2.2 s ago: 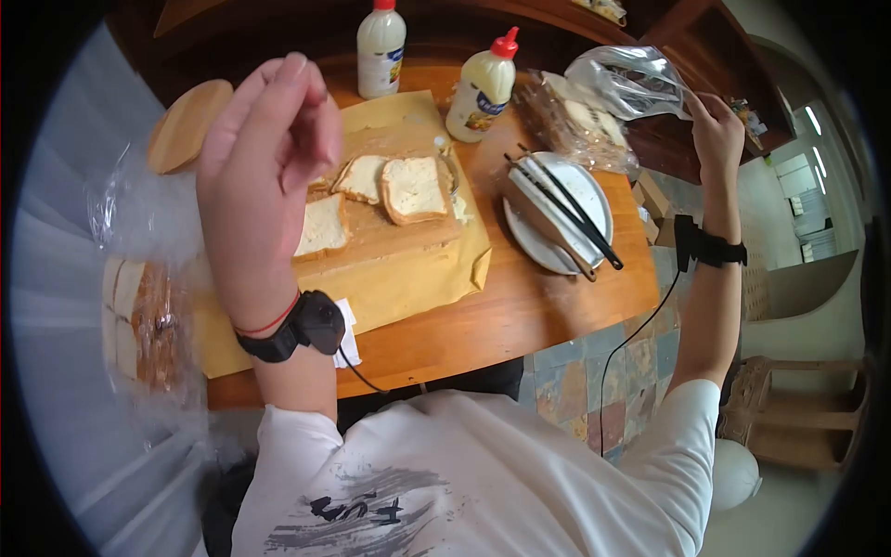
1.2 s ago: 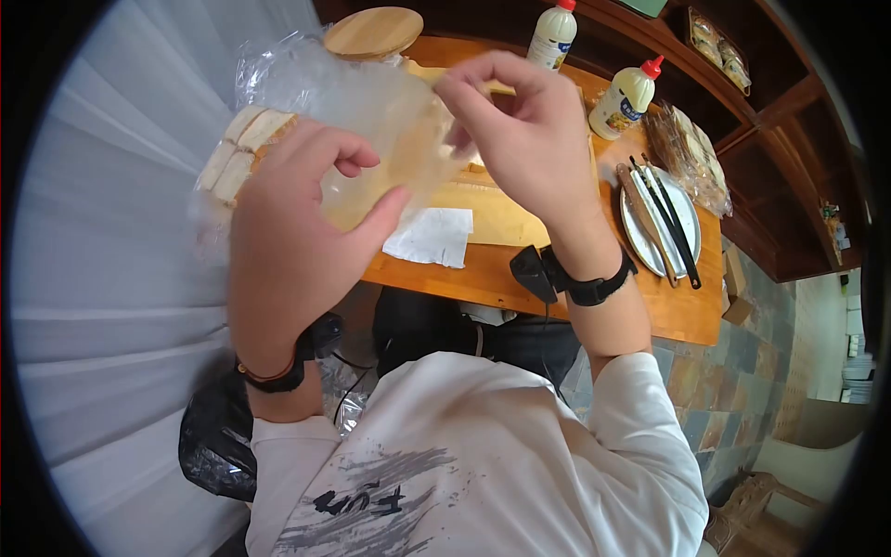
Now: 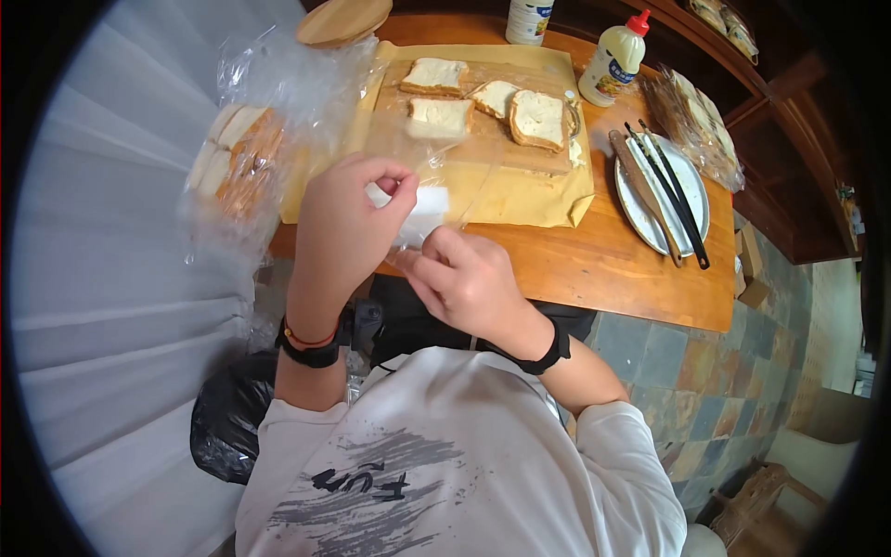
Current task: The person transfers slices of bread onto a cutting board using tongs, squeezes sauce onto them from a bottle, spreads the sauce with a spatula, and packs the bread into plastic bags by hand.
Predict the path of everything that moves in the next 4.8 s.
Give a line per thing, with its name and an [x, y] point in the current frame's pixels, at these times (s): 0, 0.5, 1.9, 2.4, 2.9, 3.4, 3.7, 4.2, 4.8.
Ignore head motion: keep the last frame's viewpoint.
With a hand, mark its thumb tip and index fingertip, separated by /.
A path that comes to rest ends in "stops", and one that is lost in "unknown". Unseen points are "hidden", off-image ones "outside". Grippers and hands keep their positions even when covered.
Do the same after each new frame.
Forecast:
clear plastic bag: [404, 202] [396, 224] stops
left hand: [407, 183]/[400, 177] [439, 203]/[433, 198] [302, 215]/[307, 222] [304, 213]/[307, 220] [304, 213]/[307, 220] [299, 214]/[302, 223] stops
right hand: [411, 273]/[413, 263] [438, 302]/[435, 297] [464, 305]/[464, 278] [466, 297]/[465, 267] [470, 307]/[463, 285] [462, 299]/[455, 272] [455, 297]/[449, 274] [464, 300]/[462, 296] [460, 320]/[461, 296]

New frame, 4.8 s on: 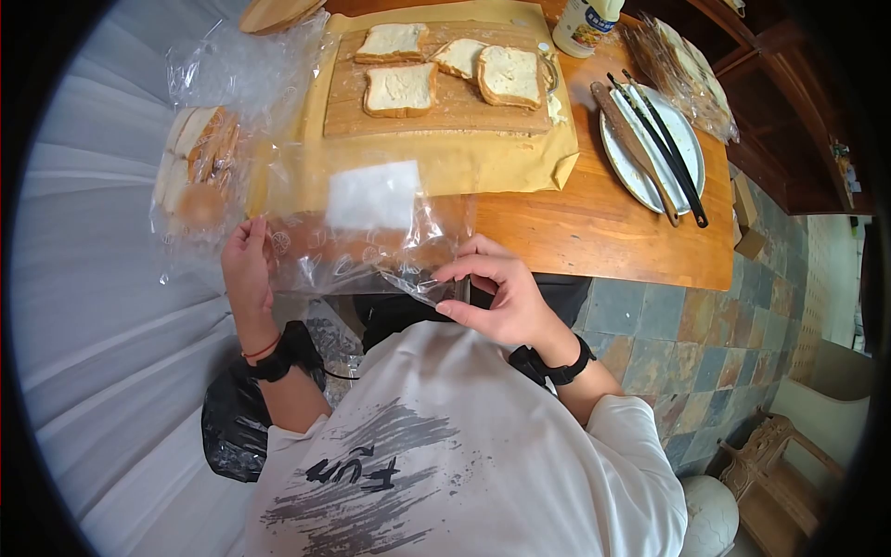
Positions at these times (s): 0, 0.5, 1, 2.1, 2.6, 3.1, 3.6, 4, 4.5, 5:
clear plastic bag: [365, 214] [361, 213] [357, 212] [359, 209] [355, 206] [353, 206] [373, 186] [359, 189] [353, 190] [348, 190]
black tongs: [665, 148] [665, 148] [665, 148] [665, 148] [665, 148] [665, 148] [665, 148] [656, 134] [683, 139] [581, 200]
left hand: [258, 216]/[263, 225] [254, 216]/[261, 228] [249, 217]/[255, 228] [258, 217]/[266, 226] [295, 201]/[277, 200] [443, 212]/[421, 197] [397, 188]/[385, 191] [395, 185]/[387, 185] [402, 189]/[393, 190] [405, 186]/[395, 187]
right hand: [442, 307]/[440, 281] [446, 287]/[445, 280] [467, 279]/[470, 279] [453, 273]/[455, 276] [456, 257]/[450, 248] [477, 259]/[463, 255] [486, 256]/[470, 254] [696, 183]/[711, 176] [705, 177]/[703, 181] [622, 247]/[606, 251]

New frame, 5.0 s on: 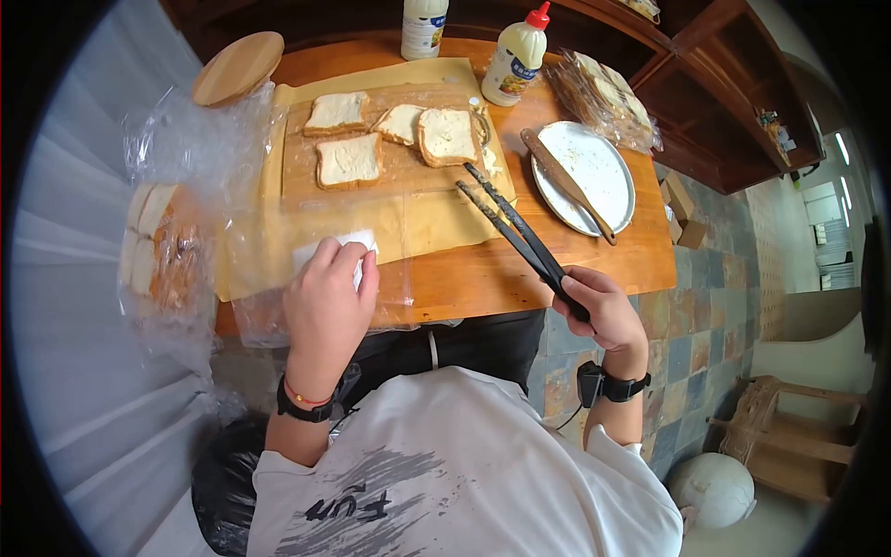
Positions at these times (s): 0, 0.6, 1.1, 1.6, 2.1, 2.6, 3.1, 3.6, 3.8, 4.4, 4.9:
clear plastic bag: [320, 267] [321, 265] [315, 267] [319, 269] [314, 268] [322, 273] [310, 294] [289, 282] [280, 299] [291, 284] [312, 285]
black tongs: [525, 242] [495, 217] [494, 208] [498, 209] [515, 221] [474, 297] [427, 303] [404, 292] [396, 305] [421, 282] [414, 284]
bread slice with sauce: [447, 136] [447, 136] [453, 131] [461, 132] [452, 148] [402, 258] [356, 253] [329, 255] [308, 273] [349, 252] [349, 260]
left hand: [371, 258]/[362, 260] [374, 260]/[368, 261] [367, 257]/[360, 261] [373, 260]/[365, 265] [363, 256]/[357, 258] [367, 256]/[362, 256] [377, 290]/[375, 282] [390, 305]/[386, 299] [373, 298]/[369, 292] [369, 301]/[355, 292] [237, 252]/[222, 237]
right hand: [568, 277]/[554, 284] [510, 244]/[497, 259] [507, 239]/[490, 242] [502, 215]/[491, 228] [537, 254]/[527, 262] [510, 324]/[501, 326] [460, 323]/[464, 333] [437, 316]/[446, 329] [433, 321]/[444, 333] [455, 305]/[465, 321] [454, 310]/[467, 326]

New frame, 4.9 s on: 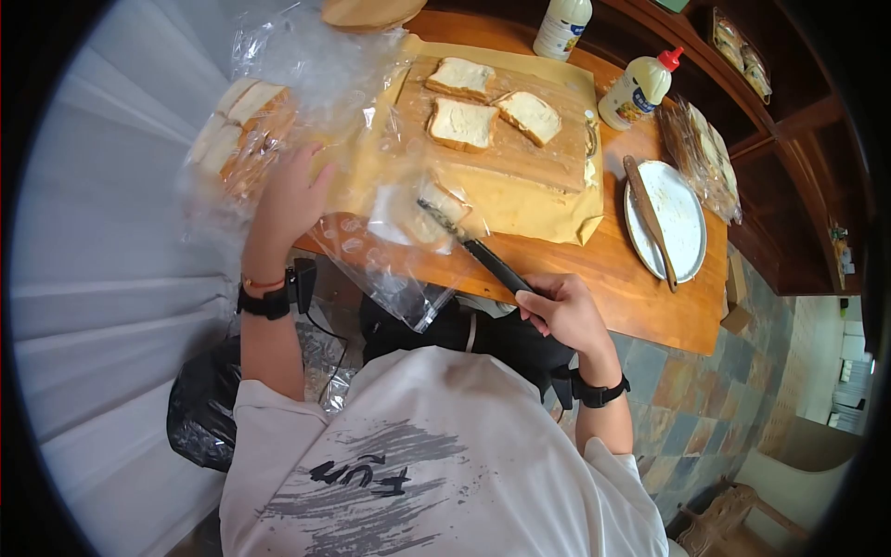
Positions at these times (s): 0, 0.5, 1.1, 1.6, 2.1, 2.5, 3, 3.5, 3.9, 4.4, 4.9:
clear plastic bag: [390, 223] [404, 233] [403, 226] [403, 211] [390, 211] [369, 203] [391, 181] [401, 212] [405, 237] [419, 213] [404, 201]
black tongs: [487, 258] [478, 259] [479, 264] [467, 271] [466, 261] [440, 263] [425, 228] [423, 259] [426, 274] [455, 268] [437, 267]
bread slice with sauce: [433, 213] [415, 206] [423, 197] [410, 198] [395, 199] [357, 205] [378, 178] [353, 180] [360, 248] [388, 230] [381, 229]
left hand: [329, 164]/[317, 147] [344, 180]/[335, 171] [450, 244]/[433, 211] [437, 218]/[432, 213] [449, 247]/[444, 240] [431, 242]/[427, 238] [435, 273]/[433, 259] [401, 228]/[393, 211] [319, 149]/[328, 160] [328, 141]/[336, 145] [482, 267]/[457, 241]
right hand: [519, 294]/[525, 313] [509, 288]/[506, 302] [499, 288]/[503, 306] [490, 301]/[499, 318] [490, 292]/[495, 275] [466, 291]/[476, 309] [452, 274]/[449, 287] [448, 286]/[448, 301] [483, 307]/[480, 306] [490, 297]/[502, 313] [481, 303]/[482, 313]

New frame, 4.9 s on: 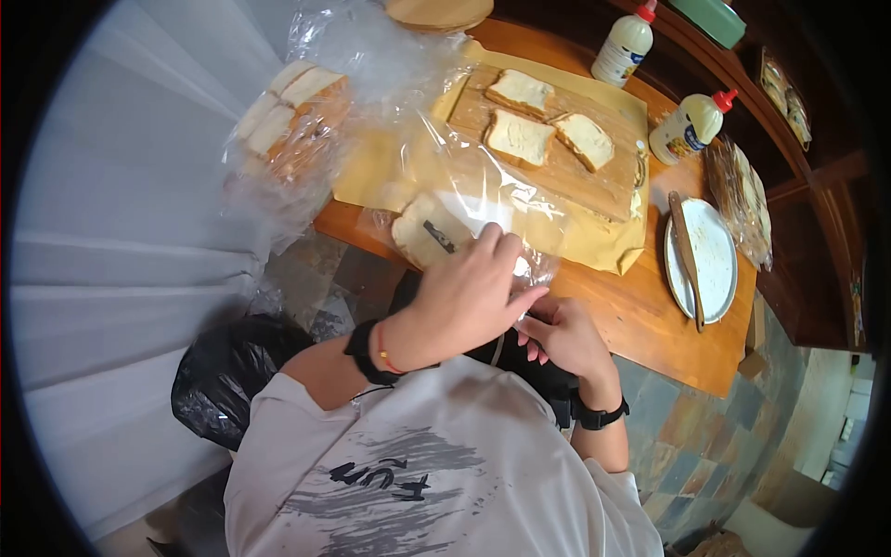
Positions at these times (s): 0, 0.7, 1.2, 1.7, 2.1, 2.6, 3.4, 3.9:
clear plastic bag: [459, 209] [458, 221] [459, 217] [470, 218] [473, 213] [474, 217] [455, 240] [455, 253]
black tongs: [480, 278] [468, 282] [465, 278] [492, 293] [485, 281] [483, 279] [482, 286] [482, 292]
left hand: [528, 285]/[507, 257] [520, 309]/[510, 279] [508, 313]/[505, 290] [507, 319]/[503, 292] [529, 296]/[515, 272] [510, 303]/[506, 282] [529, 309]/[519, 289] [409, 146]/[396, 136]
right hand: [519, 320]/[518, 330] [507, 332]/[501, 339] [504, 329]/[494, 336] [506, 323]/[500, 333] [507, 323]/[503, 333] [506, 326]/[502, 333] [506, 306]/[496, 315] [503, 317]/[495, 323]

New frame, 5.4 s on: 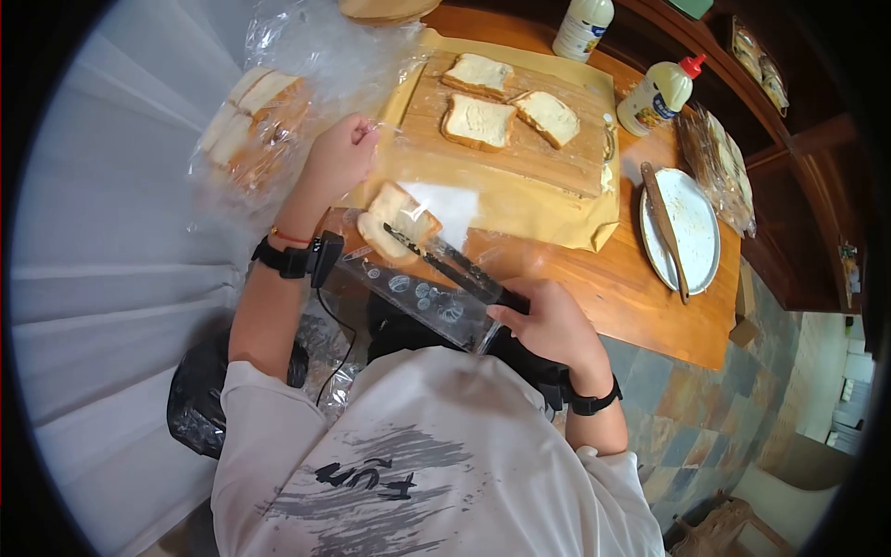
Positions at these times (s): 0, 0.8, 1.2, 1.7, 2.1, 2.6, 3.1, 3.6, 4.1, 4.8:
clear plastic bag: [434, 251] [437, 243] [439, 235] [439, 239] [441, 237] [444, 237] [438, 228] stops
black tongs: [466, 273] [500, 253] [582, 284] [568, 215] [565, 191] [595, 199] [589, 211] [571, 205] [548, 178] [535, 152]
bread slice with sauce: [398, 224] [427, 212] stops
left hand: [375, 135]/[372, 140] [374, 137]/[371, 142] [375, 140]/[367, 140] [379, 140]/[363, 129] [375, 148]/[360, 135] [393, 164]/[375, 151] [511, 303]/[492, 284] [512, 298]/[494, 283] [499, 288]/[491, 280] [506, 294]/[495, 277]
right hand: [493, 313]/[502, 307] [536, 288]/[544, 293] [615, 329]/[618, 319] [592, 264]/[603, 252] [592, 231]/[598, 224] [616, 243]/[625, 234] [611, 259]/[614, 254] [600, 244]/[601, 246] [580, 210]/[579, 223] [564, 177]/[567, 196]

